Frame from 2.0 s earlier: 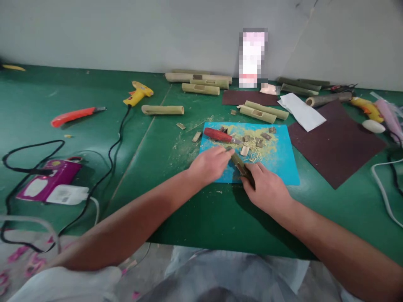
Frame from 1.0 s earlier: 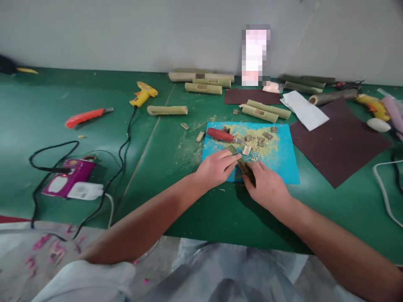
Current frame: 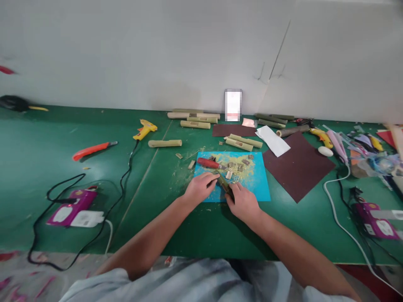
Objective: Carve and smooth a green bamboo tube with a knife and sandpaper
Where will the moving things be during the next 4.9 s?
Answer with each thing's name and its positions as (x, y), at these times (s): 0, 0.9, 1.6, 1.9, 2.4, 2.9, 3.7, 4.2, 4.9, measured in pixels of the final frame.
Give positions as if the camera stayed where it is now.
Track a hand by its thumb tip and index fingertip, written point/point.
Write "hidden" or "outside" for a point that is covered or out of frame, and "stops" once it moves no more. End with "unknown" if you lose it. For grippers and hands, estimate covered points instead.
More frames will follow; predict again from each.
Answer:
small folded piece of dark sandpaper: (212, 181) (213, 186) (213, 184) (213, 184) (210, 180) (209, 176) (207, 173) (207, 173) (203, 175)
left hand: (216, 180)/(220, 176) (217, 181)/(221, 176) (218, 180)/(222, 176) (219, 181)/(223, 177) (218, 179)/(222, 176) (215, 174)/(218, 172) (212, 172)/(212, 168) (214, 173)/(213, 168) (210, 177)/(210, 175)

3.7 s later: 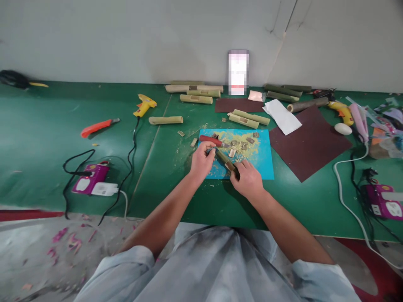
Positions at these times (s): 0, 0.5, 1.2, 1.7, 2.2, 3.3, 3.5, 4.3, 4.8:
green bamboo tube: (227, 163) (227, 163) (223, 166) (221, 170) stops
small folded piece of dark sandpaper: (209, 151) (209, 151) (205, 153) (205, 159) (205, 166) (206, 165) (206, 165) (206, 167) (211, 165)
left hand: (214, 150)/(214, 146) (216, 151)/(215, 147) (212, 155)/(212, 153) (212, 164)/(212, 163) (212, 171)/(211, 170) (214, 170)/(210, 170) (213, 171)/(210, 170) (214, 172)/(207, 172) (219, 169)/(211, 169)
right hand: (234, 171)/(234, 168) (234, 171)/(234, 168) (232, 175)/(231, 167) (232, 169)/(227, 165) (223, 173)/(226, 166) stops

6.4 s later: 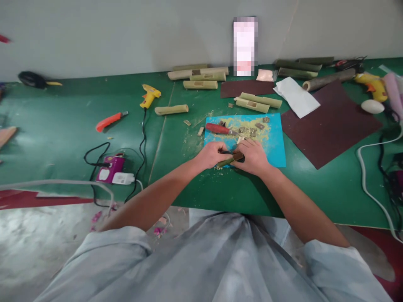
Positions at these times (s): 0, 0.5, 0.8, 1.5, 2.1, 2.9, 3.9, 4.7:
small folded piece of dark sandpaper: (225, 152) (218, 154) (225, 152) (219, 153) (219, 154) (227, 151) (228, 153) (200, 136)
left hand: (232, 156)/(224, 156) (226, 159)/(218, 159) (232, 157)/(224, 157) (226, 158)/(218, 158) (226, 159)/(219, 159) (233, 155)/(226, 155) (235, 157)/(228, 157) (207, 137)/(203, 141)

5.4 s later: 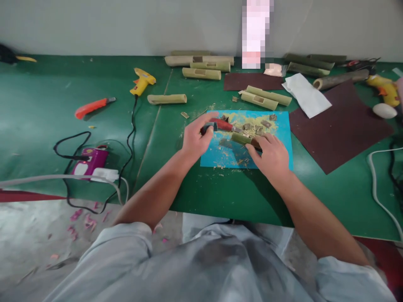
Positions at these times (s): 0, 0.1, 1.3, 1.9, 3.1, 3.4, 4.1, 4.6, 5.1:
green bamboo tube: (246, 141) (247, 140) (242, 148) (238, 154) (237, 154) (238, 157) (235, 154) stops
small folded piece of dark sandpaper: (208, 128) (211, 133) (218, 135) (220, 139) (218, 151) (221, 150) (231, 152) (236, 154) (237, 152)
left hand: (212, 128)/(218, 121) (214, 130)/(222, 126) (222, 135)/(229, 128) (224, 140)/(229, 136) (224, 138)/(226, 143) (227, 143)/(229, 145) (235, 157)/(236, 147) (233, 156)/(234, 156) (234, 150)/(233, 158)
right hand: (248, 144)/(253, 142) (249, 143)/(253, 143) (248, 148)/(250, 143) (245, 152)/(248, 150) (243, 157)/(247, 153) (237, 157)/(238, 142) (239, 156)/(238, 153) (239, 156)/(239, 159) (241, 151)/(244, 160)

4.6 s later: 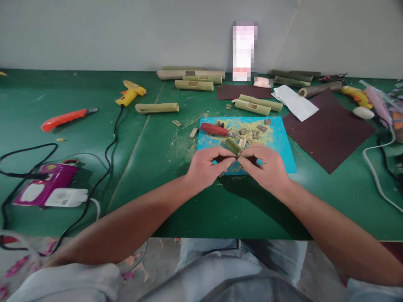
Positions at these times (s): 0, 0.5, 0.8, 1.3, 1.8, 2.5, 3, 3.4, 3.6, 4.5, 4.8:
green bamboo tube: (237, 150) (237, 150) (237, 150) (237, 150) (244, 158) (241, 159) stops
small folded piece of dark sandpaper: (236, 157) (237, 155) (237, 157) (238, 156) (219, 147) (218, 148) (221, 153) hidden hidden hidden hidden
left hand: (233, 159)/(234, 159) (234, 152)/(233, 162) (235, 157)/(232, 164) (233, 155)/(232, 157) (227, 145)/(228, 144) (225, 144)/(229, 140) (231, 150)/(235, 145) stops
right hand: (240, 159)/(240, 162) (242, 153)/(245, 163) (240, 157)/(242, 161) (242, 159)/(244, 156) (247, 166)/(251, 165) (242, 167)/(246, 166) stops

